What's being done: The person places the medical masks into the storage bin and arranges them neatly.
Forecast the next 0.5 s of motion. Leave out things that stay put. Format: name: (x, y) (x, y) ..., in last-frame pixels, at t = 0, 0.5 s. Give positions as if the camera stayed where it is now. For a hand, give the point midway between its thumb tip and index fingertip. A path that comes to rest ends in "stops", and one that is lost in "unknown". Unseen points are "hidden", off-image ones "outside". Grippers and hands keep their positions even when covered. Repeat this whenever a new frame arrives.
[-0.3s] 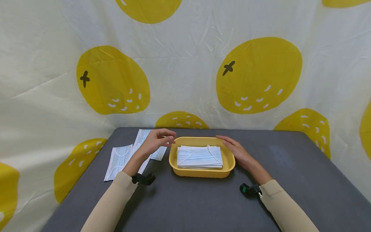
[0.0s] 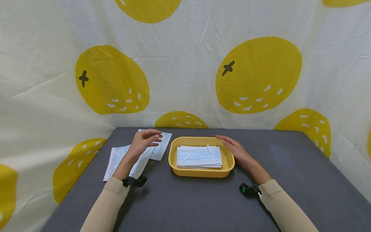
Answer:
left hand: (164, 134) (145, 131)

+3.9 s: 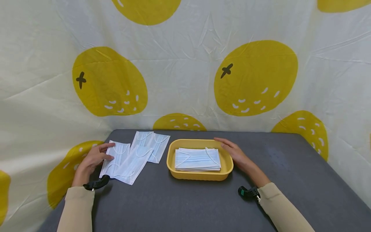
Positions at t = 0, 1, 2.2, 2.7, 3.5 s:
light blue medical mask: (115, 160) (110, 141) (130, 138) (137, 139) (148, 140)
left hand: (116, 152) (109, 133) (128, 131) (137, 131) (147, 132)

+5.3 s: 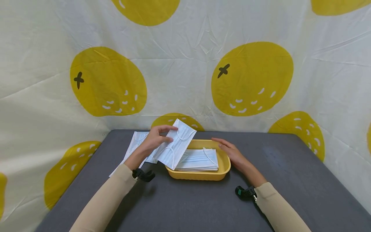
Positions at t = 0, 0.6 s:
left hand: (178, 135) (186, 135)

